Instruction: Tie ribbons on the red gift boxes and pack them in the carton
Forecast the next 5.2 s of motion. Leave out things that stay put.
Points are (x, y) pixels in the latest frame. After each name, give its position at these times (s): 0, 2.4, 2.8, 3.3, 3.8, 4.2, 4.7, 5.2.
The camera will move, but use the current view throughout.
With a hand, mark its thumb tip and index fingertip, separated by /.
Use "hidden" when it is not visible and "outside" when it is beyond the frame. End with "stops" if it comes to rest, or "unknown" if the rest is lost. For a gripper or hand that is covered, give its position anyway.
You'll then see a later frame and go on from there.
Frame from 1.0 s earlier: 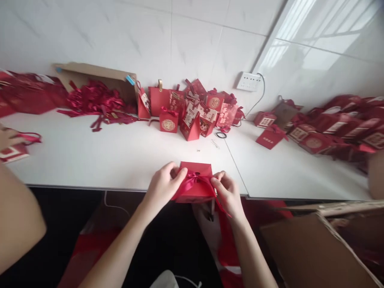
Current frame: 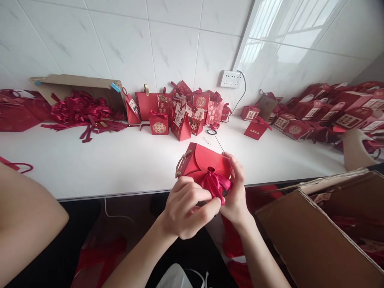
red gift box with gold rope handles: (205, 170) hidden (369, 226) (349, 226) outside outside (325, 235) hidden
left hand: (213, 198)/(219, 201) outside (290, 190)/(286, 193) (360, 259)/(374, 267) (351, 227)/(350, 227) (344, 233)/(348, 235) (345, 236)/(350, 236) (241, 175)/(250, 174)

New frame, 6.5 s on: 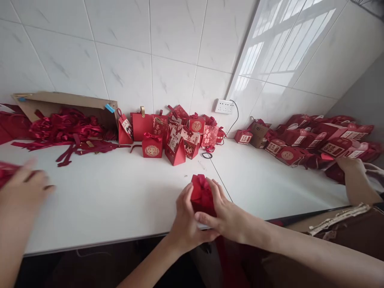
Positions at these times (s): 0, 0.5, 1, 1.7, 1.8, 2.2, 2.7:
small red gift box with bow: (203, 198) (179, 206) (175, 214) (175, 218) (175, 219) (177, 218) (200, 229)
left hand: (219, 225)/(193, 184) (78, 218)/(105, 205) (123, 215)/(133, 200) (159, 199)/(162, 202) (159, 199)/(162, 201) (160, 201)/(157, 206) outside
right hand: (197, 209)/(200, 178) (181, 180)/(193, 182) (194, 219)/(206, 230) (190, 205)/(199, 219) (192, 205)/(200, 219) (192, 223)/(196, 195) (207, 247)/(233, 230)

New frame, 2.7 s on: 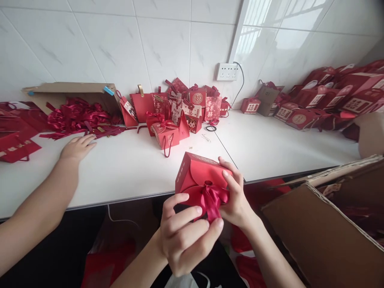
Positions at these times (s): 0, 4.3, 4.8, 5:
red gift box with red cord handles and cream label: (166, 134) (161, 134) (156, 164) (158, 166)
right hand: (207, 193)/(224, 171) (155, 138)/(175, 123) (170, 147)/(177, 149) (163, 139)/(171, 148)

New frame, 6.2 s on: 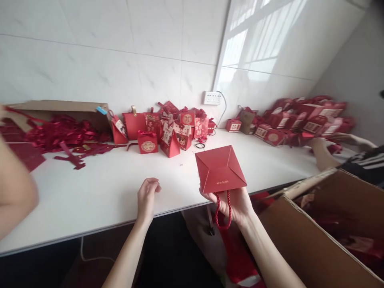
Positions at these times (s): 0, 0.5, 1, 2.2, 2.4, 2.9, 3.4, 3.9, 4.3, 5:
red gift box with red cord handles and cream label: (220, 170) (205, 191) (201, 191) (203, 191) (203, 190) (200, 190) (200, 191) (200, 191) (201, 191) (244, 176)
left hand: (157, 182)/(156, 183) (177, 176)/(179, 174) (202, 179)/(203, 179) (200, 172)/(197, 169) (196, 168)/(193, 170) (191, 174)/(184, 183) (188, 176)/(182, 186) (183, 175)/(175, 188) (172, 179)/(171, 189) (199, 187)/(198, 188)
right hand: (233, 168)/(210, 169) (210, 205)/(203, 174) (214, 187)/(223, 201) (210, 197)/(217, 217) (222, 164)/(225, 180) (211, 171)/(216, 183) (214, 173)/(217, 185) (231, 178)/(225, 185) (205, 206)/(205, 169) (252, 176)/(238, 175)

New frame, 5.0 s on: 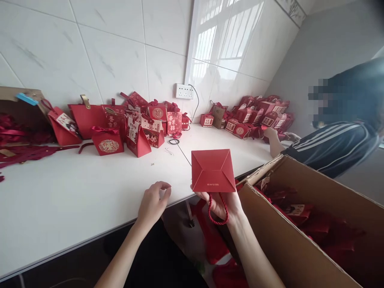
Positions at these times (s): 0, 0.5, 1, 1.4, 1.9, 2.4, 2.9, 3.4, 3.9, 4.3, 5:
red gift box with red cord handles and cream label: (212, 171) (216, 191) (253, 206) outside outside outside (341, 270) hidden hidden hidden hidden
triangular red gift box with wedding couple picture: (137, 137) (137, 137) (137, 137) (137, 137) (137, 137) (137, 137) (137, 137) (137, 137) (136, 141) (153, 190) (147, 196)
left hand: (169, 188)/(169, 189) (195, 182)/(189, 169) (255, 232)/(261, 236) (298, 229)/(300, 221) (296, 227)/(298, 225) (296, 228)/(299, 227) (296, 230)/(300, 225) (174, 183)/(177, 179) (150, 178)/(151, 184) (119, 195)/(120, 190) (136, 170)/(146, 166)
right hand: (220, 171)/(206, 170) (214, 203)/(226, 180) (252, 215)/(273, 197) outside outside outside/(364, 277) (345, 284)/(340, 261) (222, 165)/(223, 156) (131, 130)/(134, 129) (152, 168)/(155, 164) (152, 179)/(140, 174)

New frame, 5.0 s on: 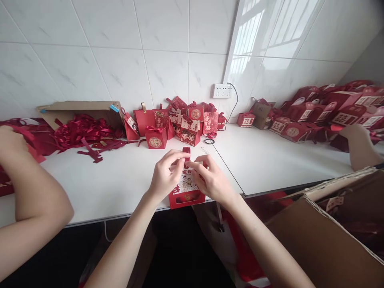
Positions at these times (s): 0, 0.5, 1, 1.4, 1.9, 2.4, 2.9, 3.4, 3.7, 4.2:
triangular red gift box with wedding couple picture: (187, 186) (186, 185) (186, 186) (186, 187) (185, 188) (195, 181) (218, 198) (255, 206) (271, 225) hidden
left hand: (184, 160)/(191, 158) (182, 166)/(194, 156) (183, 165)/(193, 156) (184, 165)/(182, 147) (183, 164)/(177, 150) (189, 196)/(180, 173) (205, 181)/(208, 168) (239, 183)/(231, 178) (261, 218)/(252, 213) (329, 262)/(351, 267)
right hand: (195, 171)/(186, 164) (194, 169)/(189, 170) (191, 164)/(189, 161) (191, 165)/(187, 166) (190, 165)/(187, 164) (217, 172)/(213, 170) (236, 192)/(225, 192) (310, 228)/(302, 210) (369, 255)/(364, 239) unknown

